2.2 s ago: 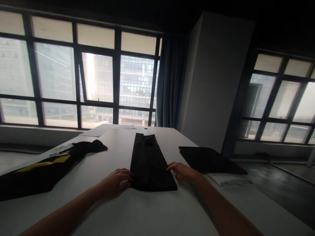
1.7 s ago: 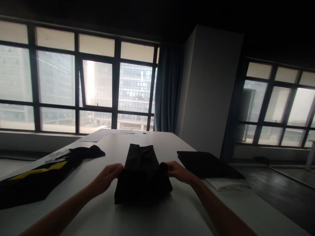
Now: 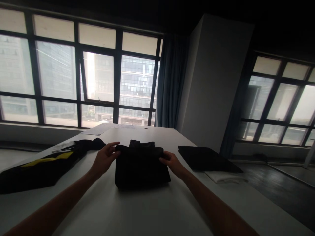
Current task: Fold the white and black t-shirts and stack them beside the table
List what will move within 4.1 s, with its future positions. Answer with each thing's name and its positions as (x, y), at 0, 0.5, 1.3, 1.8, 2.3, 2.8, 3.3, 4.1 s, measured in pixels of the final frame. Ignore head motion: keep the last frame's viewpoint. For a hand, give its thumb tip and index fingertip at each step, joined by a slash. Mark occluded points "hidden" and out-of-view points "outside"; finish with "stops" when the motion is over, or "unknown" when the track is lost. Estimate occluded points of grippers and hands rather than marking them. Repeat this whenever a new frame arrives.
plain black t-shirt: (142, 165) (145, 187) (139, 179) (139, 181) (139, 162) (138, 163) (138, 166) (139, 172)
left hand: (120, 153)/(121, 146) (129, 182)/(132, 173) (114, 181)/(123, 177) (120, 179)/(122, 178) (125, 169)/(122, 161) (119, 182)/(120, 176) (113, 184)/(120, 176) (120, 152)/(122, 153)
right hand: (160, 163)/(158, 159) (158, 177)/(156, 174) (165, 177)/(156, 174) (159, 176)/(159, 176) (156, 167)/(157, 163) (159, 175)/(157, 173) (164, 176)/(156, 170) (158, 156)/(159, 155)

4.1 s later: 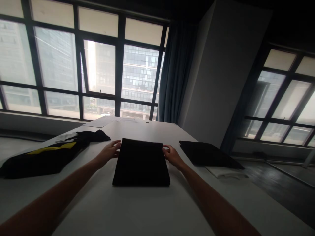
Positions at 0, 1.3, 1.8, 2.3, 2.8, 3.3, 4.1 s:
plain black t-shirt: (141, 163) (142, 160) (141, 173) (145, 182) (147, 176) (144, 176) (159, 148)
left hand: (123, 143)/(124, 144) (136, 167)/(137, 158) (137, 164)/(136, 158) (137, 177)/(141, 164) (140, 171)/(140, 161) (132, 165)/(132, 157) (130, 160)/(131, 157)
right hand: (161, 149)/(161, 147) (146, 167)/(148, 157) (150, 161)/(153, 165) (151, 163)/(152, 157) (160, 160)/(162, 159) (162, 167)/(165, 164) (169, 138)/(170, 135)

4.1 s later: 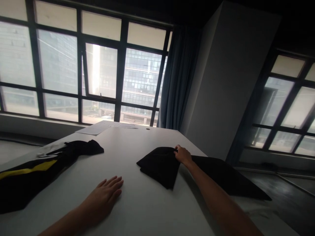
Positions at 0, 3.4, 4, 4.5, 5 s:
plain black t-shirt: (160, 165) (201, 163) stops
black t-shirt with yellow and white print: (42, 173) (132, 169) (137, 182) (138, 182) (136, 186)
left hand: (122, 190)/(125, 181) (90, 177)/(88, 171) (112, 198)/(117, 176) (84, 174)/(82, 170) (113, 185)/(116, 181)
right hand: (173, 153)/(173, 149) (180, 183)/(179, 181) (163, 191)/(158, 183) (170, 185)/(180, 188) (168, 186)/(164, 176)

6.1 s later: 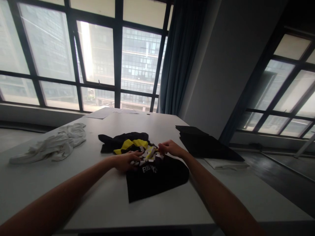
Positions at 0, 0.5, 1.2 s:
black t-shirt with yellow and white print: (147, 161) (127, 151) (134, 156)
left hand: (135, 171)/(143, 164) (112, 146)/(114, 140) (111, 147)/(106, 149)
right hand: (159, 146)/(159, 151) (166, 142)/(165, 141) (164, 142)/(163, 137)

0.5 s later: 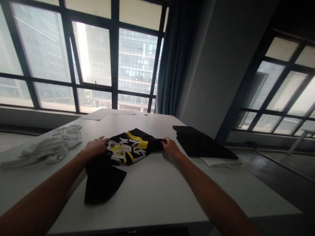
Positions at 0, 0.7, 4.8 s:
black t-shirt with yellow and white print: (123, 152) (131, 156) (133, 149)
left hand: (108, 147)/(111, 141) (108, 148)/(103, 150) unknown
right hand: (162, 142)/(162, 141) (160, 142)/(159, 137) (175, 149)/(175, 144)

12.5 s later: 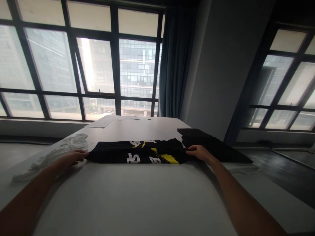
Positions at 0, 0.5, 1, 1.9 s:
right hand: (187, 152)/(187, 150) (187, 157)/(188, 154) (186, 156)/(188, 152) (182, 153)/(180, 149)

